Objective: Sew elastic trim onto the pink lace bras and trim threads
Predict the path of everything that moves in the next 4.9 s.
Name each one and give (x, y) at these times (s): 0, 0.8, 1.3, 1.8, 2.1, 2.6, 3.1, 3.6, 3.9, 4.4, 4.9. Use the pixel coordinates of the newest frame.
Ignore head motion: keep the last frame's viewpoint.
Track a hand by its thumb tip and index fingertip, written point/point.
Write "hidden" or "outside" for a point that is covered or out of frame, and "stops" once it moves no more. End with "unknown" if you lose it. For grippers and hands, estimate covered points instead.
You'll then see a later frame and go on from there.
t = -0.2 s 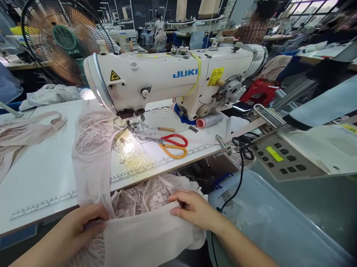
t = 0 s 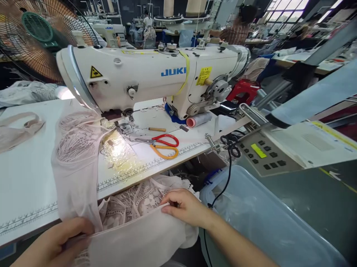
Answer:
red and orange scissors: (156, 143) (156, 143) (156, 143) (156, 143) (153, 142) (171, 175) (182, 202) (176, 210) (176, 211) (180, 210) (182, 220)
pink lace bra: (133, 236) (144, 231) (159, 224) (168, 219) (167, 216) (162, 215) (156, 217) (156, 220) (156, 221) (158, 225) (159, 243)
right hand: (162, 211)/(159, 208) (162, 206)/(167, 214) (164, 215)/(162, 210) (167, 211)/(165, 206) (169, 149)/(165, 147) (177, 176)/(177, 170) (181, 222)/(188, 201) (179, 225)/(182, 212) (177, 230)/(183, 216) (177, 236)/(193, 216) (180, 243)/(192, 228)

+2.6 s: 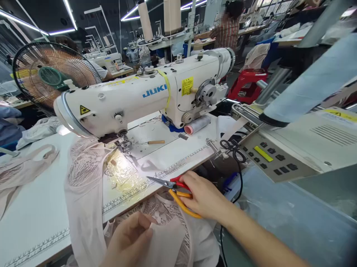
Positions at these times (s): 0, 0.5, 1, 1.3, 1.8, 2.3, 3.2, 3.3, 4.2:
red and orange scissors: (176, 189) (187, 220) (183, 230) (183, 231) (187, 230) (187, 245) outside (189, 266) (194, 248)
pink lace bra: (162, 239) (155, 242) (155, 246) (155, 247) (156, 252) outside outside outside outside
left hand: (154, 224)/(150, 235) (150, 223)/(149, 233) (149, 227)/(149, 236) (150, 226)/(149, 236) (151, 232)/(150, 241) (148, 256)/(145, 260) outside outside outside
right hand: (180, 191)/(180, 184) (188, 245)/(193, 219) (186, 249)/(188, 233) (185, 255)/(191, 237) (184, 262)/(200, 237) outside/(196, 254) outside outside outside/(199, 252)

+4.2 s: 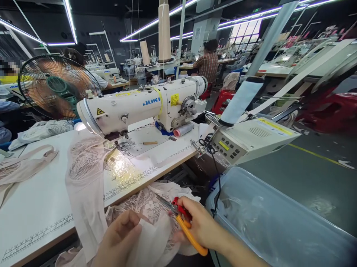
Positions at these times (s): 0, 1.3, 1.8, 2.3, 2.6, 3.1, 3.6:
red and orange scissors: (180, 215) (210, 163) (167, 176) (125, 190) (105, 196) (112, 165) (118, 165)
pink lace bra: (150, 237) outside hidden hidden hidden hidden hidden
pink lace bra: (86, 167) (86, 167) (92, 176) (92, 191) (73, 204) (100, 188) (103, 183)
right hand: (171, 238)/(183, 215) (181, 177)/(178, 176) unknown

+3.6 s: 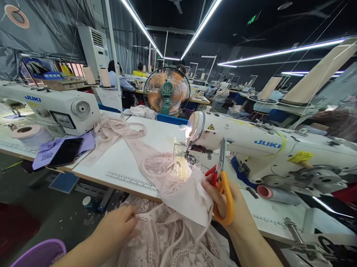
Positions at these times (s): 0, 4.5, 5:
red and orange scissors: (220, 180) (227, 243) (222, 240)
pink lace bra: (167, 172) (182, 258) (179, 258)
right hand: (201, 182)/(207, 183) (218, 259)/(227, 249) (214, 255)/(227, 246)

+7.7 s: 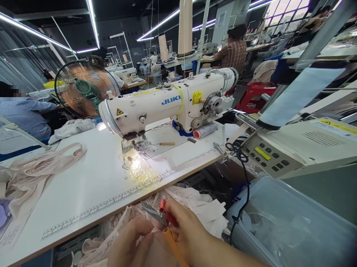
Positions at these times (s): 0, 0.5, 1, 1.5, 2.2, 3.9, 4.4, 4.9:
red and orange scissors: (166, 225) (167, 226) (202, 209) (228, 202) (212, 208) hidden hidden (117, 239)
pink lace bra: hidden hidden (157, 252) outside (150, 264) outside outside outside
right hand: (154, 243)/(163, 223) (158, 244)/(161, 226) (181, 216)/(185, 209) (211, 215)/(217, 212) (194, 217)/(199, 206) unknown

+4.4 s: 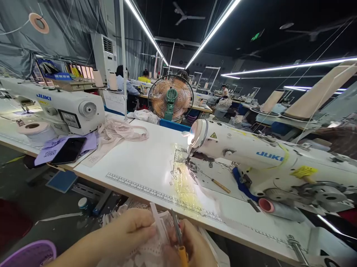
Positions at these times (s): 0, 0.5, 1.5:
red and orange scissors: hidden (172, 227) (198, 192)
pink lace bra: (153, 245) (154, 246) (144, 243)
left hand: (163, 228)/(161, 248) (156, 218)/(152, 235) unknown

